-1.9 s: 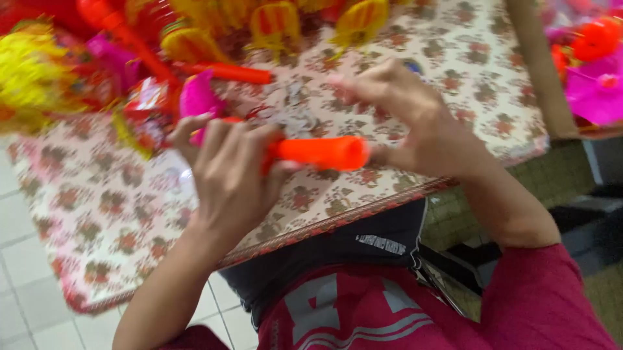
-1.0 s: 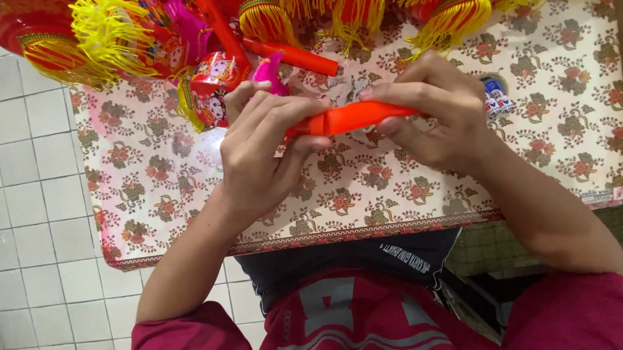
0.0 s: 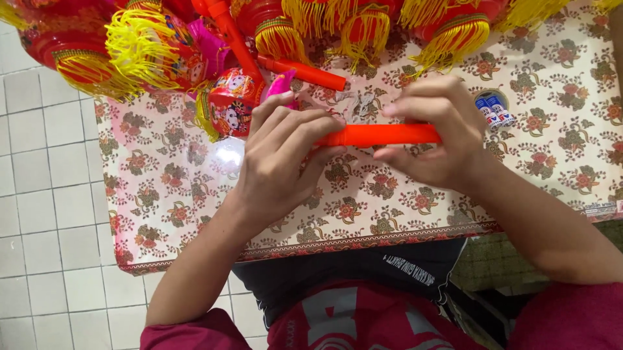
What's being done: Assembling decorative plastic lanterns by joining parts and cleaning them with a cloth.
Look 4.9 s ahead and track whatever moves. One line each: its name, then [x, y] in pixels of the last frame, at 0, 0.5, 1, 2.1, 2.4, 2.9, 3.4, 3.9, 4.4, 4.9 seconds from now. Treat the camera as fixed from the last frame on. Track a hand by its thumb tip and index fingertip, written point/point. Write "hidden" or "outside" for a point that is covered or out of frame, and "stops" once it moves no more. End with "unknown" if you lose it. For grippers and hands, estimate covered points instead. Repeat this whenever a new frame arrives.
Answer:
red lantern with pink roof: [243, 100] [251, 98] [249, 98] [244, 97] [244, 97] [244, 96] [243, 99] [260, 99] [330, 116] [355, 137]
orange handle tube: [385, 134] [393, 135] [399, 126] [384, 109] [387, 116] [384, 115] [366, 120] [366, 136] [444, 93] [499, 81]
left hand: [345, 143]/[338, 128] [357, 146]/[349, 129] [348, 141]/[340, 124] [335, 128]/[321, 104] [343, 134]/[332, 112] [340, 133]/[333, 116] [343, 135]/[334, 114] [343, 172]/[326, 104] [292, 192]/[281, 66] [350, 170]/[343, 84]
right hand: [373, 157]/[391, 111] [414, 125]/[405, 106] [457, 120]/[431, 99] [424, 111]/[421, 93] [437, 95]/[414, 122] [424, 110]/[407, 102] [389, 128]/[379, 100] [387, 135]/[373, 131] [461, 92]/[436, 116] [499, 90]/[460, 111]

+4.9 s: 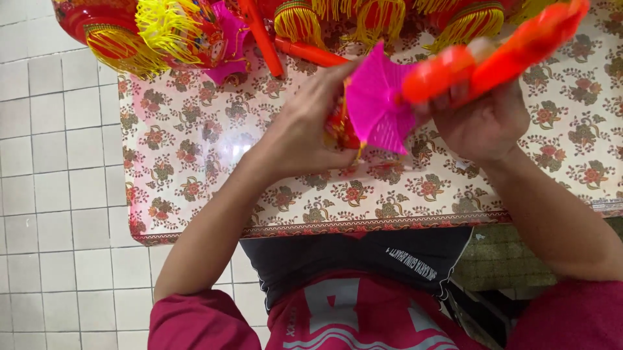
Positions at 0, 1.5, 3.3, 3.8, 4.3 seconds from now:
red lantern with pink roof: [365, 109] [327, 89] [357, 109] [368, 121] [357, 94]
white cleaning cloth: hidden [396, 113] [391, 153] [434, 114] [400, 150]
left hand: [358, 153]/[356, 66] [315, 129]/[337, 77] [328, 136]/[372, 95] [337, 144]/[355, 101] [330, 122]/[342, 99]
right hand: [506, 69]/[467, 91] [404, 107]/[396, 117] [372, 150]/[369, 157] [413, 120]/[407, 116] [366, 155]/[369, 162]

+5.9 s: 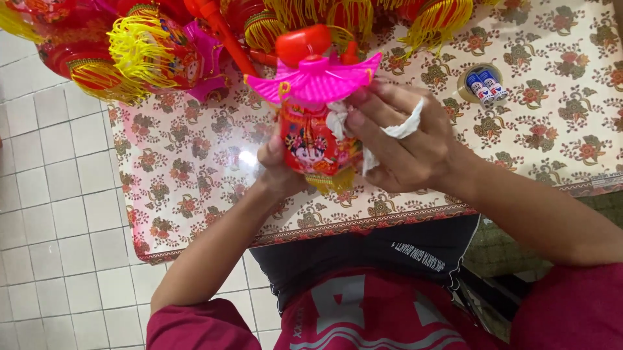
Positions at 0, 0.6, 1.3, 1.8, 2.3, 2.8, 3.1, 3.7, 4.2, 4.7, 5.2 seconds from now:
red lantern with pink roof: [316, 117] [310, 121] [260, 104] [404, 102] outside outside outside outside outside hidden hidden
white cleaning cloth: [370, 126] [365, 143] [336, 108] [337, 114] [338, 120] [339, 125] stops
red lantern with pink roof and yellow fringe: [177, 58] [177, 58] [177, 58] [177, 58] [177, 58] [177, 58] [177, 58] [177, 58] [177, 58] [177, 58] [155, 59]
left hand: [280, 140]/[328, 99] [266, 137]/[327, 96] [205, 112]/[253, 61] [369, 141]/[363, 72] outside outside outside outside [441, 112]/[425, 92] [215, 71]/[129, 41] [185, 73]/[98, 41]
right hand: [365, 167]/[354, 113] [351, 135]/[343, 133] [342, 155]/[325, 117] [423, 141]/[446, 70] outside outside outside outside [507, 82]/[499, 78] [328, 98]/[325, 96] [340, 93]/[341, 94]

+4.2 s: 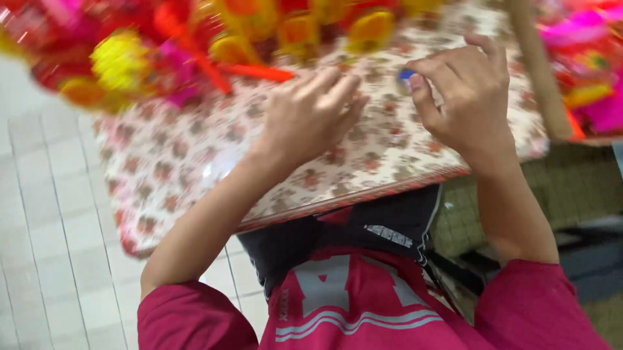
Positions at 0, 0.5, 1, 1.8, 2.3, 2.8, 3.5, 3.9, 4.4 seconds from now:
red lantern with pink roof and yellow fringe: [146, 70] [146, 70] [138, 69] [182, 70] [100, 52] [82, 73] [175, 115] [189, 100] [189, 100]
orange handle tube: hidden hidden hidden hidden [231, 126] [311, 96] [323, 100] [323, 99] [328, 98]
left hand: [371, 97]/[358, 83] [192, 77]/[115, 54] [165, 79]/[89, 54] [121, 92]/[144, 74] [81, 106]/[143, 57] [130, 89]/[40, 84] [155, 115]/[154, 112] [202, 112]/[164, 92] [306, 89]/[305, 83]
right hand: [417, 73]/[414, 70] [288, 94]/[286, 93] [299, 90]/[300, 91] [270, 168]/[266, 86] [257, 150]/[235, 106] [294, 112]/[285, 105] [322, 101]/[318, 106] [324, 98]/[329, 114] [330, 86]/[346, 117]

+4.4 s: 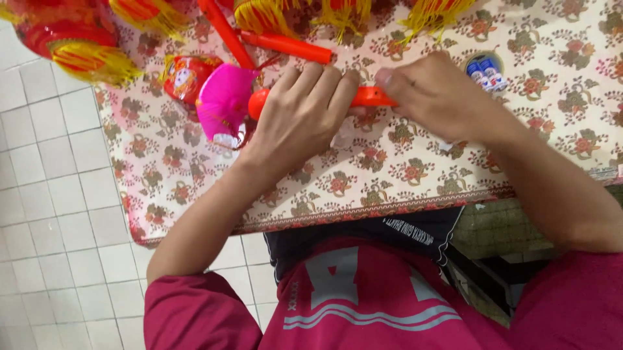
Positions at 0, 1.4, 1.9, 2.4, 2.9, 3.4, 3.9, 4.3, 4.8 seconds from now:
orange handle tube: [375, 96] [360, 109] [364, 107] [371, 99] [370, 95] [363, 92] [361, 94] [363, 94] [382, 74]
left hand: [349, 86]/[348, 77] [342, 115]/[330, 95] [344, 112]/[336, 93] [351, 123]/[338, 79] [327, 99]/[328, 82] [320, 91]/[323, 79] [320, 92]/[322, 84] [316, 93]/[320, 85] [310, 103]/[314, 88]
right hand: [378, 80]/[391, 119] [367, 100]/[365, 105] [371, 100]/[365, 99] [365, 107]/[370, 85] [360, 111]/[366, 78] [364, 104]/[366, 79] [358, 101]/[359, 82] [357, 113]/[354, 73] [377, 87]/[385, 60]

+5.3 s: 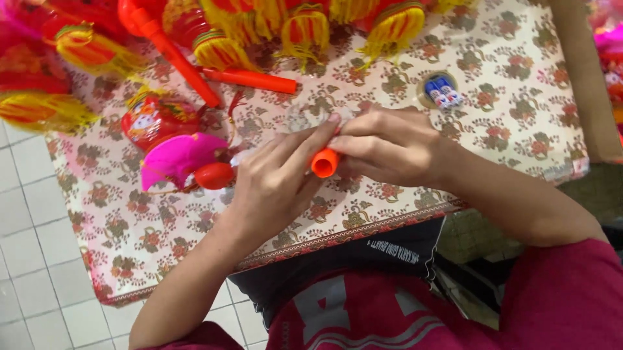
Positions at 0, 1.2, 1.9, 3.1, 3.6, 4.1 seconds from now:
orange handle tube: [326, 162] [332, 163] [333, 174] [322, 176] [331, 184] [332, 163]
blue and white battery: [449, 91] [452, 86] [355, 184] [323, 177] [333, 185] [334, 164]
blue and white battery: [437, 95] [437, 95] [437, 95] [437, 95] [437, 95] [417, 130]
left hand: [330, 155]/[333, 123] [339, 176]/[334, 153] [337, 175]/[334, 158] [321, 171]/[328, 167] [320, 180]/[344, 174] [332, 165]/[339, 154]
right hand: [331, 162]/[333, 144] [446, 88]/[453, 79] [357, 200]/[378, 189] [337, 205]/[331, 186] [443, 122]/[448, 93] [449, 132]/[455, 126]

